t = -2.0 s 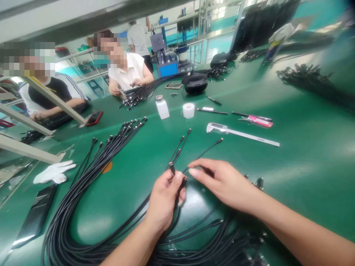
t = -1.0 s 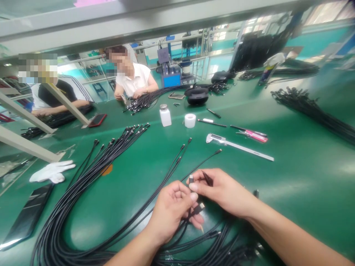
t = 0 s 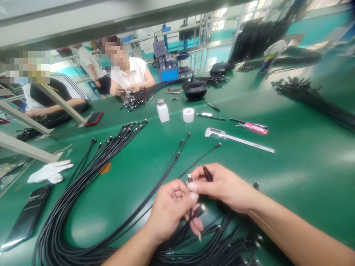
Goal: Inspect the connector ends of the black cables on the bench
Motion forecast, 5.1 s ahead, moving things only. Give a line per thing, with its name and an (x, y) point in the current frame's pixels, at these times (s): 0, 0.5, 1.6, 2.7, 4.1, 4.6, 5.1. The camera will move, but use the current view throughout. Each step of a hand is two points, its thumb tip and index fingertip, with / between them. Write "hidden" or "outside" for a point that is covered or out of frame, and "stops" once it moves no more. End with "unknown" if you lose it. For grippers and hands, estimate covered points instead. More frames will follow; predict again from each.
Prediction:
black pen-shaped tool: (209, 177) (210, 177) (208, 177) (210, 174) (217, 173) (208, 218) (214, 172)
small bunch of black cables: (189, 216) (188, 217) (193, 218) (193, 217) (188, 221) (193, 234) hidden
bunch of four black cables: (158, 188) (158, 188) (158, 188) (158, 188) (158, 188) (163, 183) (167, 179)
left hand: (199, 193)/(191, 200) (200, 194)/(191, 200) (201, 197)/(199, 206) (198, 194)/(196, 200) (200, 193)/(191, 204) (169, 182)/(168, 171) (173, 177)/(174, 175)
right hand: (188, 191)/(192, 186) (189, 192)/(188, 186) (188, 198)/(199, 187) (190, 177)/(198, 182) (194, 182)/(207, 185) (203, 230)/(196, 230) (196, 176)/(197, 184)

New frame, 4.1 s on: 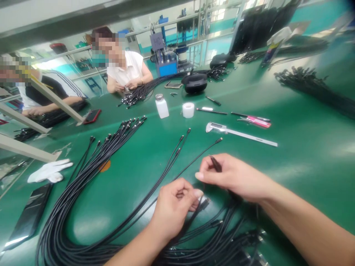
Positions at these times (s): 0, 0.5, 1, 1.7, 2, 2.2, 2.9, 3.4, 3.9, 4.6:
black pen-shaped tool: (219, 168) (210, 214) (215, 168) (227, 165) (225, 167) (216, 168) (228, 163) (216, 174) stops
small bunch of black cables: (190, 218) (195, 230) hidden hidden hidden hidden hidden hidden hidden hidden
bunch of four black cables: (158, 186) (164, 179) (168, 175) (197, 189) (201, 192) (206, 202) (202, 208) (189, 209) (193, 203) (196, 208)
left hand: (201, 189)/(193, 200) (169, 178)/(169, 168) (173, 173)/(174, 171) (198, 194)/(195, 189) (207, 210)/(203, 197) (217, 219)/(211, 201) (206, 193)/(217, 199) (193, 180)/(199, 181) (197, 186)/(199, 183) (203, 190)/(197, 188)
right hand: (196, 178)/(209, 181) (205, 226)/(198, 226) (197, 172)/(198, 180) (207, 143)/(207, 146) (206, 149)/(209, 150) (196, 161)/(201, 163) (211, 146)/(209, 129) (192, 174)/(183, 153) (194, 166)/(184, 158) (190, 174)/(196, 168)

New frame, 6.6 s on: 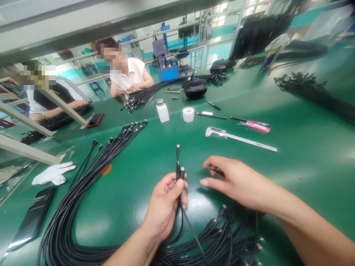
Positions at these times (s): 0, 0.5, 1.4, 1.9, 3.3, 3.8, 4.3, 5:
black pen-shaped tool: (219, 171) (205, 183) (210, 186) (210, 186) (211, 183) (214, 172) (207, 184) (207, 188)
right hand: (203, 178)/(205, 172) (192, 180)/(180, 185) (191, 182)/(183, 193) (192, 183)/(180, 192) (192, 179)/(192, 197) (197, 168)/(194, 165) (190, 180)/(178, 180) (189, 185)/(176, 183)

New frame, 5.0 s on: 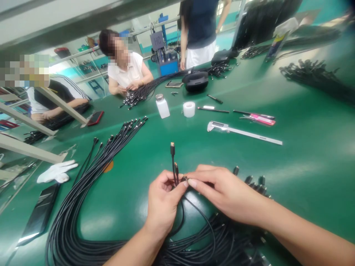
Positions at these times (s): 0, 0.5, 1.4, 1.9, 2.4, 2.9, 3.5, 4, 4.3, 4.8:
black pen-shaped tool: (209, 184) (208, 184) (211, 181) (212, 178) (210, 180) (211, 170) (213, 172) (213, 172) (223, 173) (223, 172)
bunch of four black cables: (181, 199) (182, 200) (182, 200) (182, 199) (183, 199) (183, 200) (188, 204) (190, 207) (193, 207) (196, 208)
left hand: (189, 181)/(183, 179) (189, 182)/(184, 180) (191, 182)/(184, 178) (191, 182)/(185, 177) (192, 182)/(187, 179) (193, 183)/(186, 178) (199, 190)/(193, 186) (201, 191)/(194, 193) (207, 196)/(200, 196) (209, 202)/(203, 200)
right hand: (190, 181)/(176, 179) (191, 181)/(178, 182) (192, 179)/(190, 192) (192, 175)/(187, 186) (192, 179)/(186, 190) (192, 170)/(189, 169) (192, 175)/(190, 180) (189, 178)/(202, 179) (198, 161)/(194, 158) (196, 166)/(206, 166)

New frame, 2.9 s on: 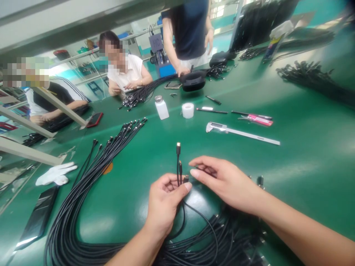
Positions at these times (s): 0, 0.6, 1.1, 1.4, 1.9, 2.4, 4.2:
black pen-shaped tool: (210, 171) (212, 172) (212, 173) (222, 173) (222, 172) (223, 174) (266, 153)
bunch of four black cables: (183, 201) (187, 205) (190, 207) (193, 208) (195, 209) (197, 210) (174, 187)
large bundle of black cables: (197, 251) (197, 251) (197, 251) (197, 251) (197, 251) (197, 251) outside
left hand: (192, 184)/(186, 179) (199, 190)/(192, 187) (200, 191)/(194, 193) (206, 197)/(199, 197) (209, 202)/(202, 201) (212, 205)/(206, 204) outside
right hand: (191, 171)/(189, 170) (191, 175)/(189, 181) (188, 179)/(201, 180) (196, 162)/(193, 159) (195, 167)/(205, 167) (195, 165)/(213, 170) (232, 140)/(235, 138)

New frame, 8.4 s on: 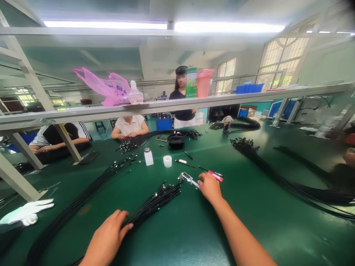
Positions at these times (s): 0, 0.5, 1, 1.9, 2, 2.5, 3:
black pen-shaped tool: hidden hidden hidden (194, 205) (192, 206) (169, 224) (177, 207)
large bundle of black cables: (126, 223) (125, 227) (120, 229) (103, 250) stops
handful of black cables: hidden hidden hidden (150, 223) (153, 228) (164, 248) (152, 248)
left hand: (127, 222)/(128, 220) (127, 222)/(127, 227) (128, 220)/(128, 219) (162, 212)/(163, 211) (165, 220)/(165, 219) (180, 243)/(173, 256) (163, 228)/(162, 232)
right hand: (198, 181)/(200, 178) (202, 180)/(204, 177) (206, 189)/(209, 189) (180, 187)/(178, 190) (176, 189)/(174, 189) (158, 226)/(153, 225) (163, 206)/(160, 208)

